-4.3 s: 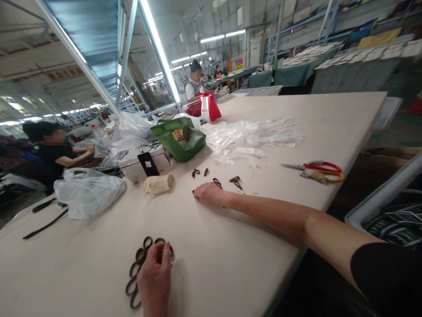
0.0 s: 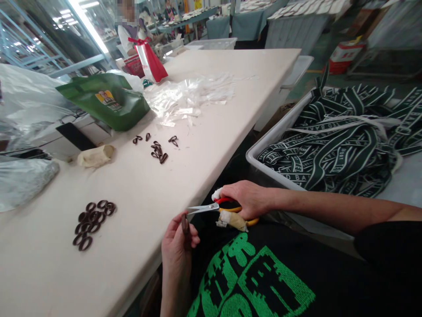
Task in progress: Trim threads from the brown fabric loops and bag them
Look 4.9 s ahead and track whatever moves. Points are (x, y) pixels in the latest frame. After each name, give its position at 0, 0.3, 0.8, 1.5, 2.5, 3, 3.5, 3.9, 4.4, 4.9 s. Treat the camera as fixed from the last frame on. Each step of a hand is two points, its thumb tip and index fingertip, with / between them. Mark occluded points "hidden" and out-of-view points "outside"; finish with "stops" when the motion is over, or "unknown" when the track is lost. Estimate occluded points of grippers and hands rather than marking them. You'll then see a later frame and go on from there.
red and yellow scissors: (225, 210) (224, 210) (225, 210) (211, 195) (195, 202) (212, 212) (222, 141) (226, 120) (222, 118) (222, 118)
brown fabric loop: (185, 225) (190, 225) (195, 229) (195, 222) (181, 220) (183, 210) (185, 201) (141, 196) (137, 183) (133, 188)
left hand: (188, 219)/(187, 213) (192, 219)/(190, 214) (197, 218)/(194, 217) (195, 218)/(188, 221) (186, 222)/(184, 235) (189, 221)/(186, 233) (191, 206)/(188, 218) (148, 200)/(148, 208) (140, 182)/(140, 194) (135, 185)/(134, 193)
right hand: (230, 218)/(220, 204) (228, 217)/(218, 202) (226, 215)/(216, 202) (203, 213)/(208, 202) (193, 215)/(194, 204) (212, 216)/(212, 201) (223, 144)/(222, 139) (226, 120)/(227, 119) (144, 185)/(134, 186) (141, 185)/(136, 188)

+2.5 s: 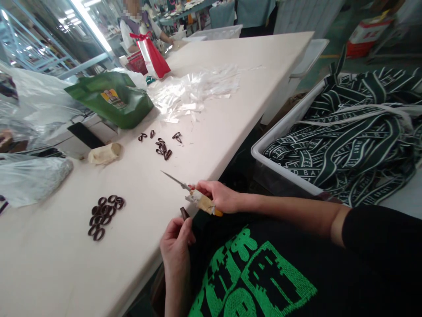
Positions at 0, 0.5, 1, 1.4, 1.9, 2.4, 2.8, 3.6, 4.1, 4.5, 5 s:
red and yellow scissors: (198, 197) (216, 208) (226, 136) (231, 115) (226, 113) stops
brown fabric loop: (185, 215) (187, 206) (189, 198) (148, 192) (144, 180) (142, 184) (135, 187) (137, 183) (127, 191) (120, 191) (121, 186)
brown fabric loop: (142, 137) (142, 137) (142, 137) (142, 137) (142, 137) (142, 137) (142, 137) (142, 137) (142, 137) (147, 144) (153, 153)
left hand: (190, 217)/(188, 229) (193, 216)/(191, 227) (194, 201)/(192, 213) (153, 195)/(154, 203) (145, 178)/(146, 189) (141, 181)/(141, 189) (136, 183)/(139, 187) (136, 188)/(138, 182) (122, 194)/(126, 191) (112, 198)/(116, 194) (126, 191)/(129, 189)
right hand: (196, 210)/(198, 200) (216, 211)/(216, 197) (227, 139)/(226, 134) (231, 114)/(232, 113) (150, 181)/(140, 182) (147, 181)/(142, 184) (146, 185)/(143, 185) (139, 182)/(143, 182) (146, 181)/(142, 183) (137, 137)/(134, 137) (151, 152)/(152, 156)

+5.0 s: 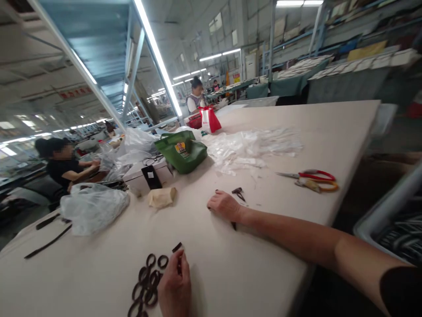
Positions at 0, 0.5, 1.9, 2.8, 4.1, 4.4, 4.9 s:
brown fabric loop: (209, 207) (210, 236) (208, 242) (208, 247) (179, 243) (184, 257) (184, 257)
brown fabric loop: hidden hidden hidden hidden (217, 204) (248, 249) (296, 292)
left hand: (181, 258)/(182, 253) (213, 240)/(208, 241) (213, 242)/(210, 250) (208, 243)/(207, 247) (189, 244)/(183, 242) (254, 255)/(246, 249) (309, 302)/(287, 281)
right hand: (211, 208)/(211, 212) (210, 230)/(206, 229) (210, 238)/(205, 241) (214, 242)/(210, 239) (217, 215)/(216, 214) (254, 264)/(252, 257) (315, 178)/(309, 179)

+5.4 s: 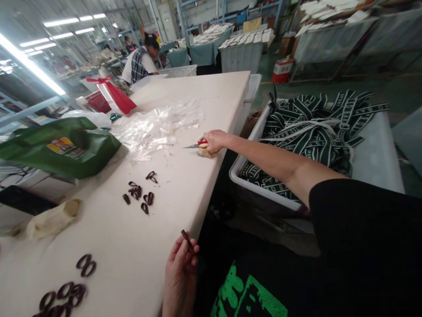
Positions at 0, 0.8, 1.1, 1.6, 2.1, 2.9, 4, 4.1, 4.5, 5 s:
red and yellow scissors: (204, 147) (223, 218) (222, 218) (224, 218) (225, 212) (226, 218) (217, 180) (214, 164) (206, 147) (208, 143)
brown fabric loop: (187, 240) (188, 238) (192, 242) (194, 240) (190, 235) (191, 236) (183, 242) (163, 247) (78, 286) hidden
left hand: (191, 241)/(186, 236) (190, 238)/(184, 229) (196, 242)/(189, 234) (197, 241)/(192, 232) (196, 240)/(191, 229) (201, 236)/(190, 241) (190, 242)/(182, 247) (171, 248)/(163, 252) (89, 280)/(79, 292) (97, 246)/(91, 249)
right hand: (208, 152)/(205, 146) (227, 220)/(217, 204) (225, 221)/(215, 204) (227, 218)/(218, 203) (228, 217)/(220, 205) (229, 219)/(218, 206) (220, 181)/(215, 174) (216, 166)/(212, 160) (206, 149)/(207, 146) (184, 154)/(183, 153)

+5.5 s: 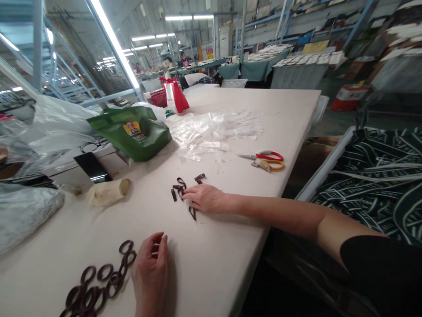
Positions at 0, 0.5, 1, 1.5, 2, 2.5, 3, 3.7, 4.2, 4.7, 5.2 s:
brown fabric loop: hidden (169, 187) (163, 217) (163, 235) (156, 242) (161, 235) (158, 233) (155, 230) (157, 228) (144, 233) (144, 233)
left hand: (165, 237)/(163, 237) (163, 235)/(164, 236) (159, 232)/(158, 232) (162, 233)/(165, 242) (151, 239)/(154, 241) (156, 239)/(157, 239) (148, 240)/(150, 238) (124, 264)/(129, 265) unknown
right hand: (190, 204)/(184, 201) (176, 192)/(176, 194) (166, 218)/(156, 215) (161, 231)/(152, 234) (163, 244)/(164, 243) (166, 230)/(163, 232) (165, 231)/(163, 231) (168, 226)/(159, 227) (169, 231)/(160, 230) (160, 263)/(147, 245) (159, 245)/(158, 237)

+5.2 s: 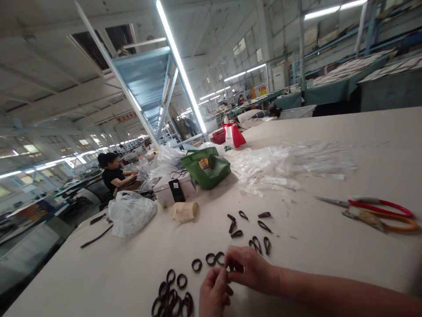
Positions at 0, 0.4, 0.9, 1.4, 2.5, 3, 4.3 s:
brown fabric loop: (228, 272) (220, 268) (227, 268) (227, 273) (222, 272) hidden hidden
brown fabric loop: hidden hidden hidden hidden hidden (242, 212) (225, 256)
left hand: (224, 262)/(226, 274) (223, 270)/(221, 282) (233, 274)/(229, 288) (227, 276)/(227, 284) (216, 275)/(211, 268) (228, 250)/(224, 241) (228, 256)/(219, 252)
right hand: (225, 273)/(224, 265) (231, 253)/(220, 239) (232, 273)/(220, 263) (235, 274)/(231, 272) (227, 280)/(224, 268) (239, 212)/(237, 212) (231, 258)/(219, 247)

